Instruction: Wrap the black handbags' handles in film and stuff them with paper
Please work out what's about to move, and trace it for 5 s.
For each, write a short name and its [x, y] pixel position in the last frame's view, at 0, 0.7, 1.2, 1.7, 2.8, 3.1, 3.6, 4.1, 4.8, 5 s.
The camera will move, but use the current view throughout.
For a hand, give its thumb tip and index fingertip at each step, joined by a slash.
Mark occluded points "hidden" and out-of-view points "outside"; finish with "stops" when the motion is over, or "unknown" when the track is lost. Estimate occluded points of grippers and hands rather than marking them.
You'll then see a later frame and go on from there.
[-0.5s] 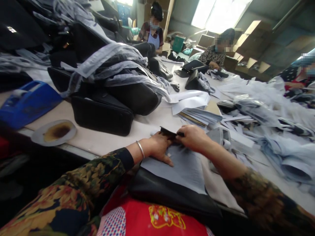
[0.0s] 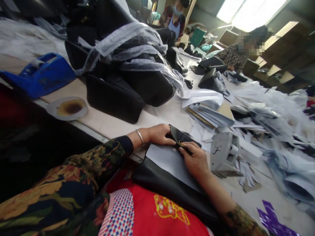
right hand: [181, 147]/[180, 146] [179, 147]/[178, 148] [179, 147]/[180, 149] [176, 146]/[179, 151] [176, 155]/[175, 151] [180, 149]/[179, 154] [174, 150]/[174, 157] [172, 152]/[173, 158] [173, 154]/[172, 149] [175, 151]/[173, 151]

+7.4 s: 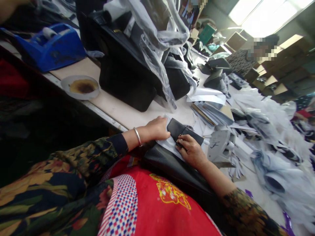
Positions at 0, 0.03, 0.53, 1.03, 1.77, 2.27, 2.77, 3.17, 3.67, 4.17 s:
left hand: [170, 134]/[169, 126] [171, 133]/[170, 124] [180, 142]/[181, 140] [187, 141]/[184, 141] [184, 141]/[180, 139] [182, 143]/[180, 146] [178, 146]/[178, 148] [176, 147]/[181, 143] [175, 149]/[180, 133] [174, 148]/[180, 134]
right hand: [178, 145]/[175, 143] [178, 146]/[175, 143] [186, 157]/[182, 149] [186, 164]/[180, 158] [186, 165]/[179, 162] [186, 166]/[178, 161] [188, 157]/[183, 152] [177, 151]/[180, 143] [184, 142]/[182, 144] [183, 140]/[185, 148]

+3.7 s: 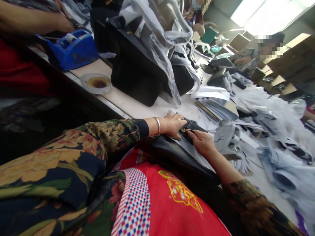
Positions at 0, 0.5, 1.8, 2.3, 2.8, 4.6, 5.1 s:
black flap handbag with white paper sheet: [185, 147] [185, 148] [186, 148] [186, 147] [186, 148] hidden [265, 74]
left hand: [180, 139]/[185, 125] [179, 138]/[185, 126] [171, 127]/[170, 118] unknown
right hand: [189, 132]/[187, 135] [187, 130]/[190, 138] [189, 133]/[185, 130] [203, 137]/[202, 134] [206, 144]/[200, 145] unknown

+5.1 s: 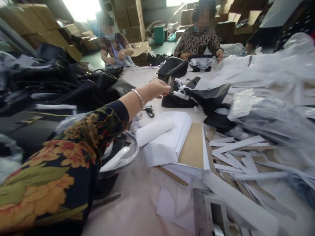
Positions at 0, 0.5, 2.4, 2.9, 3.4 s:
black flap handbag with white paper sheet: [204, 94] [183, 111] hidden hidden hidden
black handbag with long film-wrapped straps: [25, 134] [25, 134] [8, 205] [24, 202] outside
left hand: [171, 90]/[170, 92] outside outside outside unknown

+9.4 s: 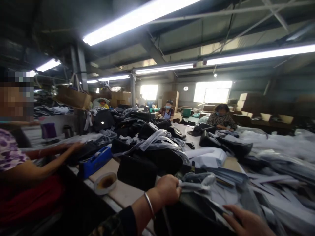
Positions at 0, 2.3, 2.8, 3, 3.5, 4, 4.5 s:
black handbag with long film-wrapped straps: [199, 206] [197, 215] [189, 208] [189, 209] [189, 213] [167, 209] hidden

